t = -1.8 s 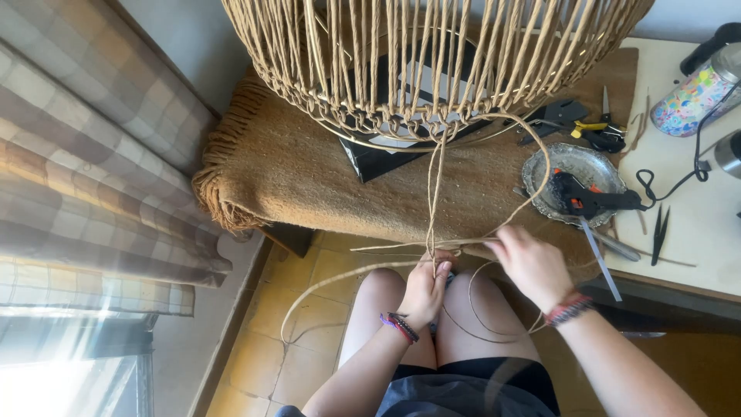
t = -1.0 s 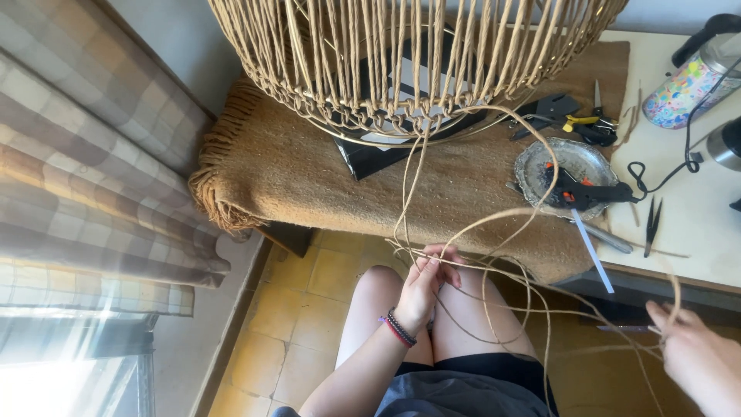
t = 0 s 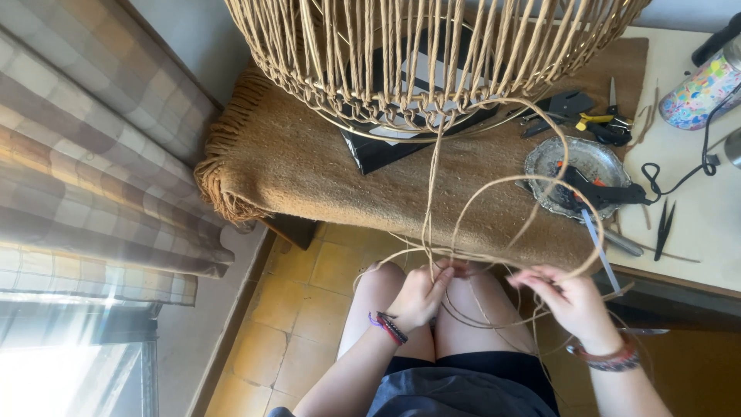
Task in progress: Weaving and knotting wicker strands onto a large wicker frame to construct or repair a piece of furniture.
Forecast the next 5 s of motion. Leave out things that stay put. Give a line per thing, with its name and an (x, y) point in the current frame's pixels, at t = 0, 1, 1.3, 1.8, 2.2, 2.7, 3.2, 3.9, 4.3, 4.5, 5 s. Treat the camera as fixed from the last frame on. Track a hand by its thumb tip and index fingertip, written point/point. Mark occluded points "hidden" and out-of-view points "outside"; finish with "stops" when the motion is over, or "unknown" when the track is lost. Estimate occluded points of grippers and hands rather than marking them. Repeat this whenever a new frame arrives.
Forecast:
long tan wicker strand: (486, 259) (485, 274) (489, 271) (470, 277) (448, 266) (453, 217) (441, 201) (437, 162) (463, 151) (471, 147) (467, 152)
left hand: (450, 268)/(467, 269) (475, 276)/(496, 263) (449, 258)/(456, 237) (475, 297)/(471, 314) (456, 278)/(472, 266) (448, 251)/(471, 239) (459, 251)/(465, 191) (435, 177)/(452, 183) (452, 163)/(453, 137) (458, 160)/(465, 138) (461, 161)/(466, 138)
right hand: (531, 285)/(516, 278) (501, 288)/(499, 279) (549, 335)/(553, 336) (500, 289)/(486, 269) (474, 298)/(465, 294) (462, 297)/(478, 305) (496, 182)/(479, 175) (477, 135)/(467, 139) (477, 121)/(486, 133) (475, 121)/(485, 134) (506, 132)/(497, 122)

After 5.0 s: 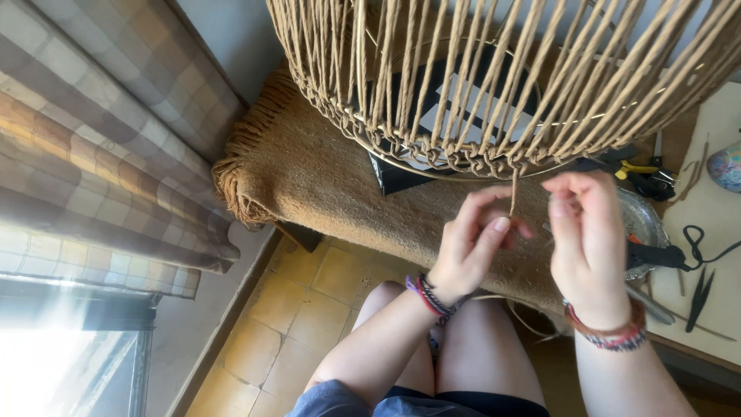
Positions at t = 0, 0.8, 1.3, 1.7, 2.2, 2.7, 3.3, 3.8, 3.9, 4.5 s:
long tan wicker strand: (512, 211) (505, 203) (517, 230) (522, 297) (513, 311) (520, 309) (497, 285) (494, 305) (515, 315) (504, 306)
left hand: (504, 220)/(512, 194) (518, 190)/(537, 177) (494, 221)/(509, 221) (521, 315)/(523, 342) (502, 296)/(509, 319) (501, 219)/(517, 244) (512, 257)/(516, 244) (501, 338)/(504, 326) (505, 332)/(533, 313) (504, 300)/(500, 274)
right hand: (559, 196)/(549, 183) (566, 161)/(554, 172) (538, 279)/(534, 290) (545, 332)/(526, 335) (530, 355)/(517, 346) (504, 294)/(504, 313) (492, 273)/(495, 294) (490, 316)/(477, 327) (501, 342)/(498, 369) (515, 333)/(508, 326)

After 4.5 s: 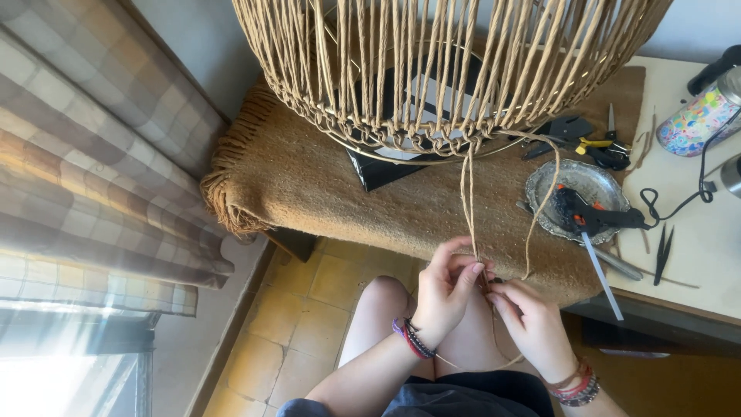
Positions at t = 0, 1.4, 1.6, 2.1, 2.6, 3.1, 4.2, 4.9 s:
long tan wicker strand: (480, 272) (495, 284) (493, 283) (478, 274) (468, 284) (479, 284) (501, 298) (503, 265)
left hand: (478, 264)/(473, 242) (500, 313)/(488, 320) (486, 305)/(515, 255) (458, 263)/(455, 281) (464, 274)/(461, 293) (473, 289)/(473, 310) (484, 333)/(491, 332) (485, 299)/(494, 289)
right hand: (494, 297)/(488, 291) (516, 301)/(501, 275) (497, 312)/(499, 328) (540, 277)/(534, 254) (629, 337)/(631, 384) (575, 295)/(582, 265) (502, 320)/(481, 327) (497, 307)/(514, 254)

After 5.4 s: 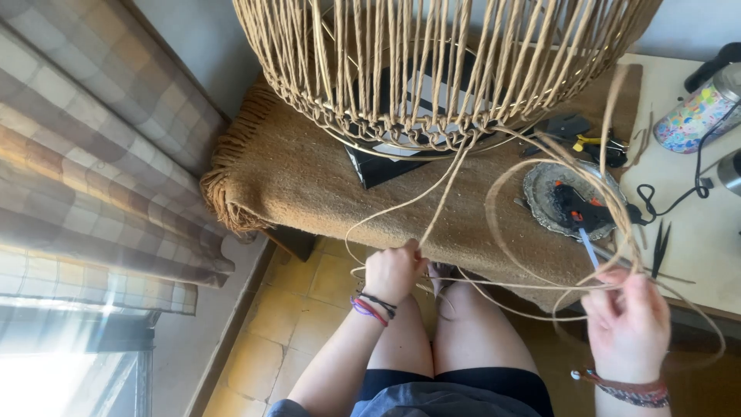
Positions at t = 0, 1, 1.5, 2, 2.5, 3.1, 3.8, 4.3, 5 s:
long tan wicker strand: (521, 285) (531, 268) (517, 246) (513, 247) (492, 265) (491, 262) (471, 263) (480, 284) (472, 282)
left hand: (422, 257)/(412, 259) (526, 288)/(524, 285) (459, 252)/(466, 254) (486, 273)/(496, 277) (473, 264)/(481, 277) (486, 281)/(498, 289) (448, 279)/(453, 273) (481, 313)/(483, 330) (485, 341)/(483, 345)
right hand: (639, 273)/(606, 278) (526, 281)/(528, 269) (569, 297)/(565, 287) (552, 276)/(539, 267) (522, 304)/(536, 321) (508, 285)/(524, 250) (575, 361)/(591, 325) (621, 331)/(592, 321) (500, 352)/(495, 370)

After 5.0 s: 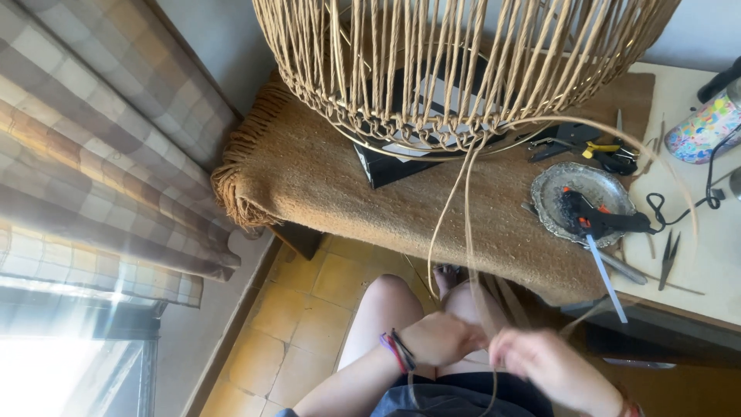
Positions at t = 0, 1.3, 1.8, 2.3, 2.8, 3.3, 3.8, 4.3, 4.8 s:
long tan wicker strand: (475, 284) (459, 307) (460, 273) (495, 290) (484, 256) (496, 285) (491, 252) (465, 253) (483, 244)
left hand: (486, 342)/(484, 346) (472, 341)/(504, 311) (451, 288)/(473, 306) (484, 343)/(484, 364) (469, 258)/(462, 221) (501, 313)/(500, 330) (481, 247)/(502, 247) (474, 291)/(491, 252) (481, 266)/(473, 270)
right hand: (500, 353)/(494, 371) (488, 361)/(488, 376) (491, 355)/(512, 375) (492, 325)/(469, 313) (485, 316)/(474, 329) (534, 280)/(513, 258) (473, 307)/(474, 310) (484, 278)/(477, 277) (535, 232)/(527, 256)

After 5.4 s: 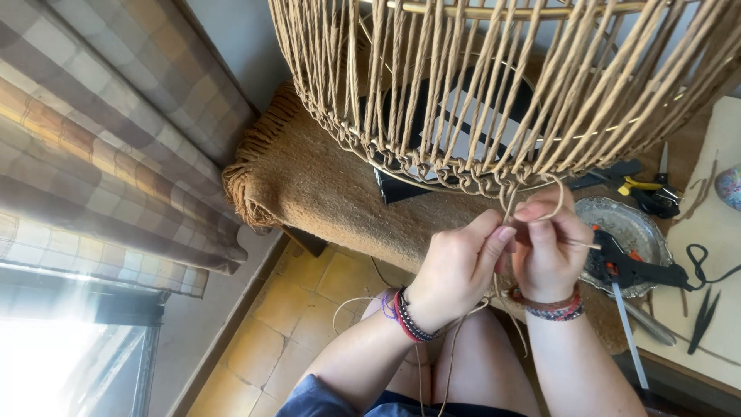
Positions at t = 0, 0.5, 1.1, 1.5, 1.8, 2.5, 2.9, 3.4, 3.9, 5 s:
long tan wicker strand: (507, 220) (500, 212) (525, 205) (512, 228) (516, 234) (504, 229) (527, 249) (530, 321) (535, 329) (521, 302)
left hand: (508, 229)/(510, 250) (494, 235)/(496, 214) (514, 231)/(522, 208) (500, 211)/(530, 206) (530, 198)/(545, 220) (522, 203)/(532, 225) (514, 235)/(533, 228) (528, 368)/(523, 374) (520, 343)/(517, 353) (514, 377)/(574, 345)
right hand: (535, 208)/(519, 210) (533, 194)/(523, 200) (531, 177)/(535, 188) (591, 225)/(590, 208) (599, 206)/(641, 151) (543, 177)/(552, 182) (559, 330)/(547, 333) (532, 351)/(521, 367) (546, 350)/(522, 361) (551, 393)/(542, 396)

